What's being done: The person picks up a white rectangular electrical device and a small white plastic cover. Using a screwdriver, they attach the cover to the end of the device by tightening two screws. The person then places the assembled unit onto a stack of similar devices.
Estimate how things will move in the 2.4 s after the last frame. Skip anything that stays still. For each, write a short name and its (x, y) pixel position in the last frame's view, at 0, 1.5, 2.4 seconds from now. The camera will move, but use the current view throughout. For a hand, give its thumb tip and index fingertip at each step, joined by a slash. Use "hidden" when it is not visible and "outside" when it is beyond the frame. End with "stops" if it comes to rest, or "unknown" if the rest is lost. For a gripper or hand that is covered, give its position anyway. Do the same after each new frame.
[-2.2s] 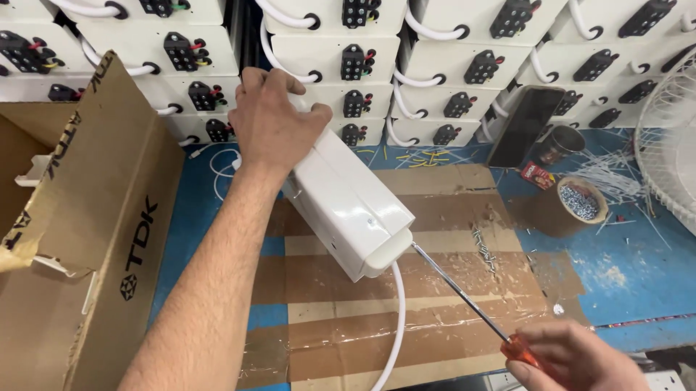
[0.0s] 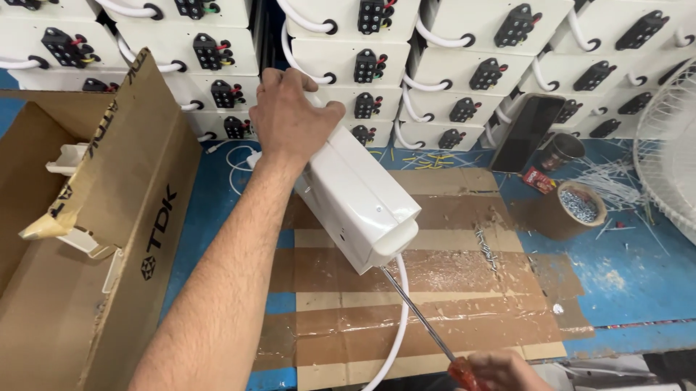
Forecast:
red-handled screwdriver: (433, 335) (433, 335) (462, 292)
right hand: (493, 353)/(473, 361) (470, 370)/(469, 375) (396, 242)/(369, 259)

